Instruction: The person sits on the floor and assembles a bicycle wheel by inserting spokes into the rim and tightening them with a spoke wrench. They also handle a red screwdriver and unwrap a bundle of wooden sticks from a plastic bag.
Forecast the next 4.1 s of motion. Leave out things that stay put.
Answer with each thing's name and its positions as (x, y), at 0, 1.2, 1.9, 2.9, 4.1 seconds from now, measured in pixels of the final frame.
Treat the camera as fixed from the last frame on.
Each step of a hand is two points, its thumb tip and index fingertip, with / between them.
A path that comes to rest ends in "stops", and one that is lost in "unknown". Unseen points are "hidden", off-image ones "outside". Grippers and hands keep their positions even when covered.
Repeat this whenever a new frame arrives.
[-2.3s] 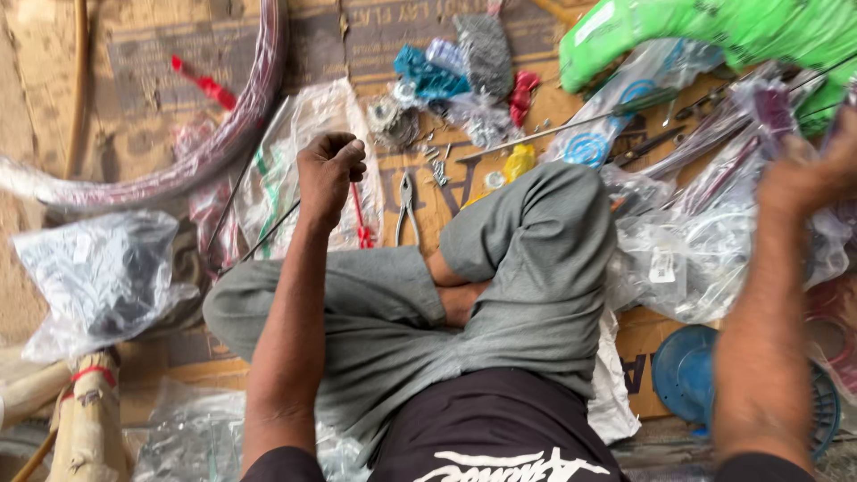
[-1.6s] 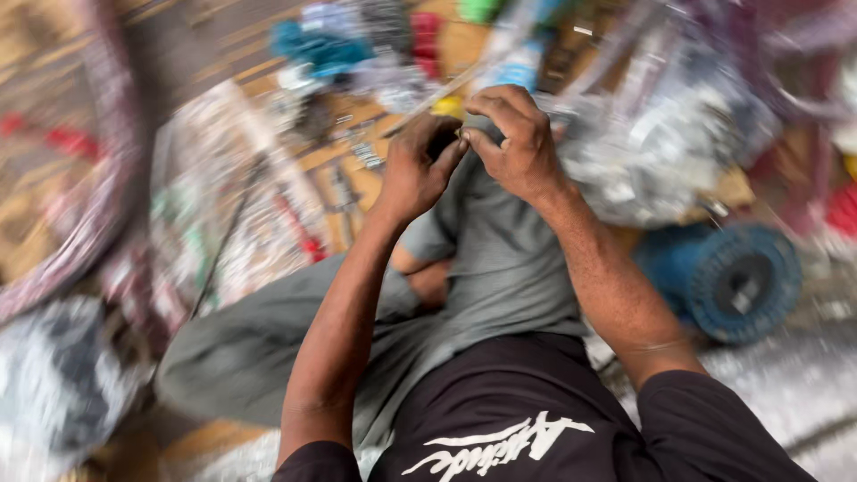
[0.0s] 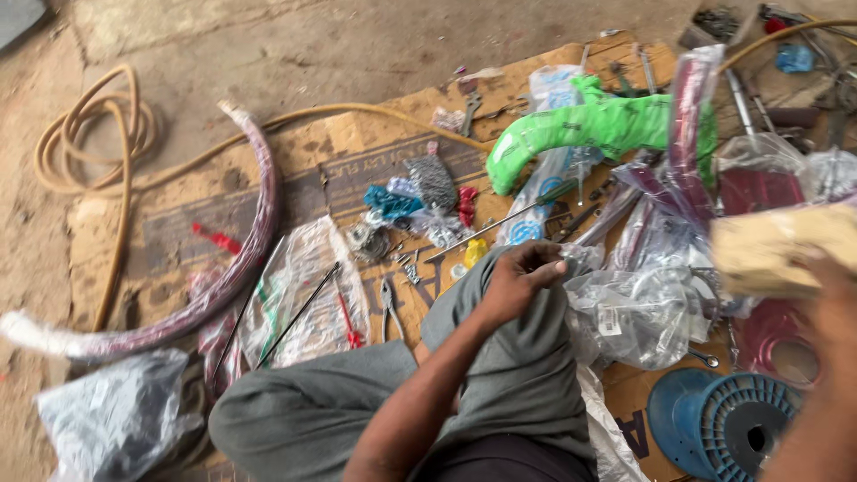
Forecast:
small brown cardboard box: hidden (382, 282) (414, 307) (422, 316) (397, 285)
left hand: (560, 269)/(558, 254) (380, 279)/(361, 272) (402, 285)/(397, 277) (419, 297)/(406, 292) (386, 289)/(379, 272)

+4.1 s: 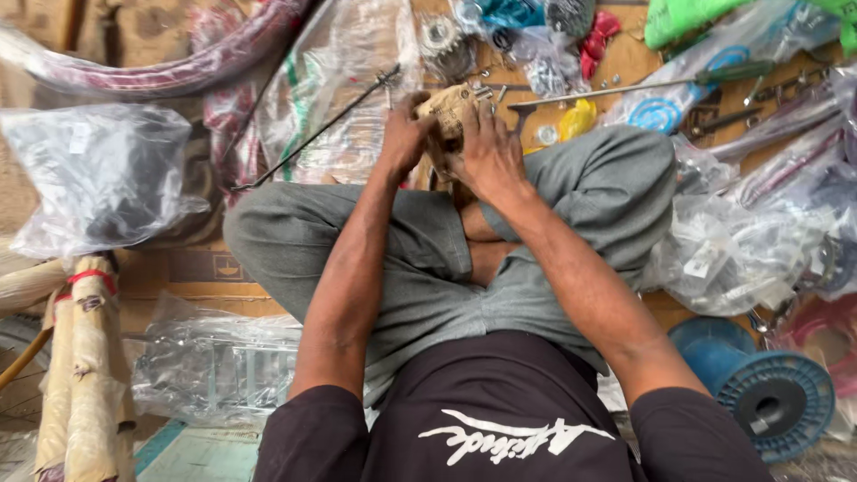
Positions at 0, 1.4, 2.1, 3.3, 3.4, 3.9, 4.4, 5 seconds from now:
small brown cardboard box: (449, 123) (471, 128) (471, 127) (469, 126) (468, 130) (466, 115) (472, 117) (476, 121)
pair of red and black reflectors: hidden hidden hidden hidden hidden (461, 138) (472, 149) (490, 142)
left hand: (435, 124)/(428, 98) (445, 104)/(438, 103) (447, 107)/(441, 99) (449, 102)/(442, 99) (448, 104)/(440, 105) (440, 100)/(432, 85) (444, 103)/(435, 88) (442, 114)/(433, 96)
right hand: (454, 165)/(473, 107) (474, 151)/(463, 147) (466, 165)/(464, 161) (461, 170)/(458, 149) (461, 173)/(461, 153) (453, 155)/(453, 130) (471, 162)/(469, 132) (499, 148)/(492, 108)

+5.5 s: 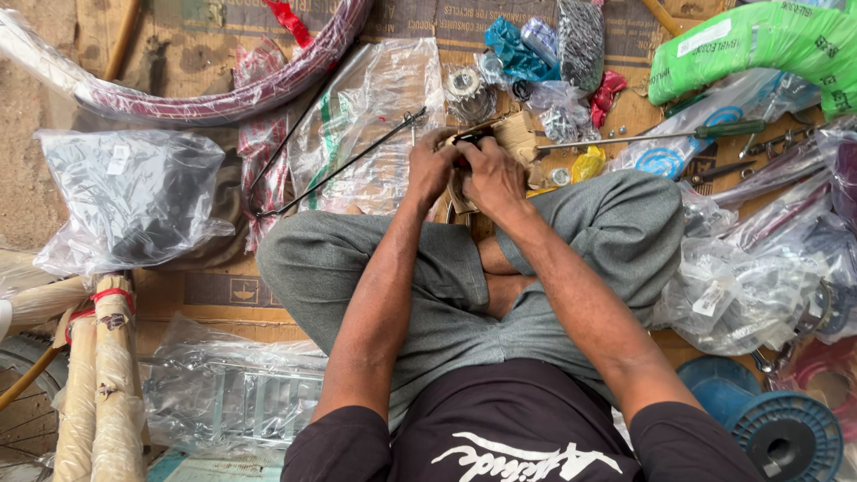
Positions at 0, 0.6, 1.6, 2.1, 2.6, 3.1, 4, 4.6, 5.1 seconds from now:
small brown cardboard box: (485, 158) (486, 165) (482, 178) (474, 160) (479, 153) (479, 156) (835, 334) (777, 361) (818, 347)
pair of red and black reflectors: (491, 160) (482, 149) (448, 114) (442, 125) stops
left hand: (455, 146)/(454, 130) (460, 138)/(455, 134) (465, 152)/(456, 135) (467, 146)/(450, 123) (472, 155)/(449, 119) (472, 145)/(455, 127) (555, 131)/(551, 125) (476, 164)/(466, 141) (476, 173)/(467, 158)
right hand: (472, 169)/(462, 145) (476, 158)/(485, 137) (444, 106)/(453, 89) (496, 172)/(505, 139) (483, 173)/(506, 130) (470, 188)/(486, 142) (807, 339)/outside (789, 342)/(824, 348) (856, 338)/(852, 345)

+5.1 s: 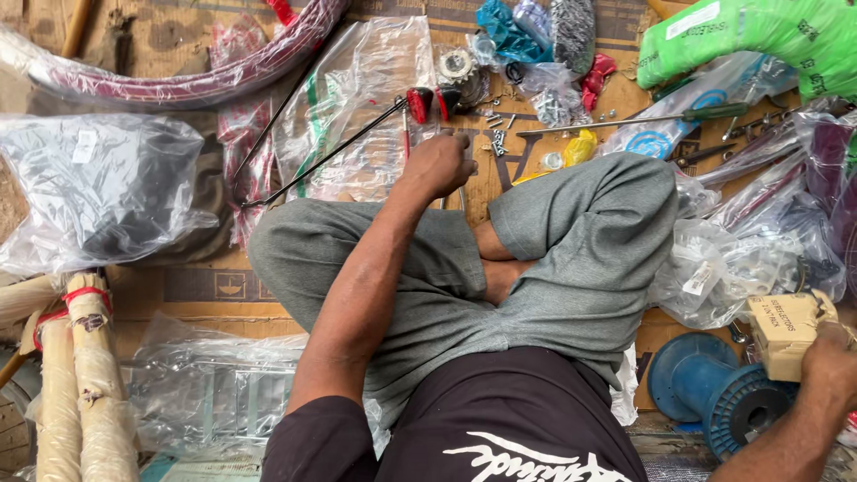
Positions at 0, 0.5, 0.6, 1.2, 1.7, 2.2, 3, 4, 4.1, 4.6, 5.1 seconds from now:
small brown cardboard box: (790, 332) (744, 234) (777, 264) (845, 395) (800, 361) stops
wrapped maroon mudguard with paper-covered tip: (201, 88) (201, 88) (201, 88) (201, 88) (201, 88) (201, 88) (201, 88) (229, 96) (228, 98) (439, 191) (433, 181)
wrapped maroon mudguard with red ribbon: (279, 60) (279, 60) (279, 60) (279, 60) (279, 60) (279, 60) (279, 60) (280, 75) (280, 77) (494, 164) (490, 159)
left hand: (472, 165)/(462, 149) (746, 211)/(712, 173) (765, 245)/(734, 207) (741, 313)/(733, 301) (568, 196)/(563, 179) (320, 55)/(294, 24) (325, 71)/(311, 54) (300, 59)/(284, 34) (296, 57)/(285, 39) (492, 178)/(480, 159) (498, 154)/(483, 151)
right hand: (826, 324)/(822, 330) (774, 268)/(802, 247) (759, 293)/(831, 269) (817, 391)/outside (741, 265)/(774, 253) (516, 113)/(520, 103) (491, 131)/(494, 124) (482, 145)/(485, 130) (477, 149)/(479, 134) (496, 137)/(497, 126) (494, 132)/(501, 123)

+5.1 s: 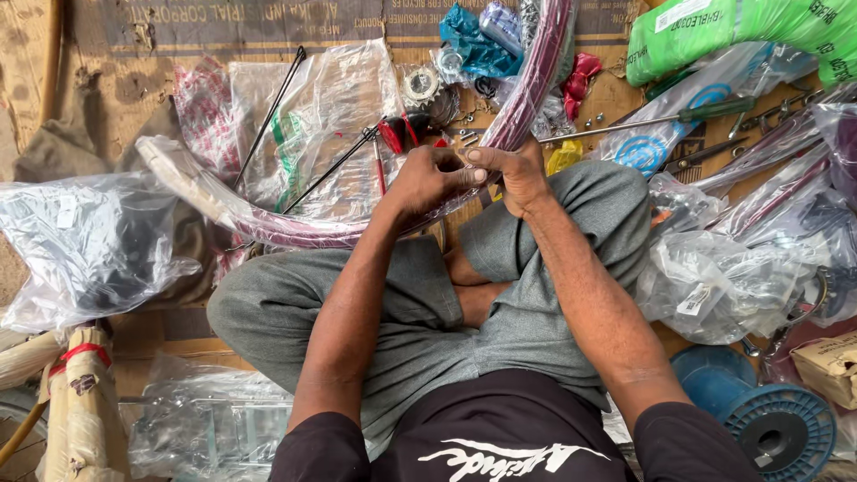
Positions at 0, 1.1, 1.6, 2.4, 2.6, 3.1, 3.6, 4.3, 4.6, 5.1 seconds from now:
wrapped maroon mudguard with paper-covered tip: (415, 214) (415, 216) (422, 217) (323, 86) (357, 80) (534, 227) (348, 181) (333, 176) (239, 159) (29, 122)
wrapped maroon mudguard with red ribbon: (479, 174) (490, 196) (479, 183) (475, 211) (467, 214) (449, 84) outside (293, 65) stops
left hand: (481, 180)/(468, 171) (467, 225)/(429, 201) (467, 200)/(442, 194) (364, 82)/(337, 56) (401, 125)/(374, 101) (513, 249)/(503, 225) (386, 157)/(382, 140) (395, 144)/(393, 130) outside/(262, 12) outside
right hand: (474, 158)/(482, 143) (509, 175)/(517, 145) (490, 152)/(499, 128) (518, 145)/(533, 120) (528, 122)/(543, 103) (520, 14)/(545, 10) outside (488, 99)/(470, 91) (473, 117)/(470, 79) (534, 87)/(480, 64)

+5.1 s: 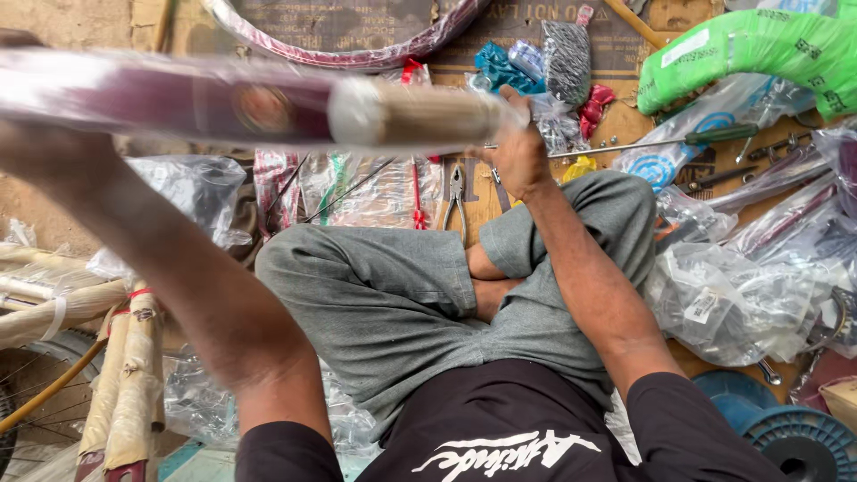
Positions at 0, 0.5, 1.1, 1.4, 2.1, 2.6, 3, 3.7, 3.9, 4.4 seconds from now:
wrapped maroon mudguard with paper-covered tip: (147, 94) (223, 57) (367, 69) (323, 75) (205, 68) (257, 77) (212, 70) (216, 238) (231, 225) (266, 178)
left hand: (137, 29)/(121, 26) (371, 110)/(359, 87) (411, 119)/(426, 105) (401, 106)/(396, 88) (313, 95)/(308, 61) (383, 108)/(370, 92) (344, 92)/(330, 67) (446, 204)/(445, 194) (468, 233)/(464, 224) (436, 200)/(433, 173)
right hand: (534, 102)/(496, 90) (432, 167)/(428, 153) (405, 205)/(434, 164) (402, 219)/(426, 171) (443, 181)/(434, 190) (448, 180)/(449, 189) (455, 164)/(448, 166) (465, 127)/(460, 128) (482, 126)/(472, 114) (469, 136)/(475, 98)

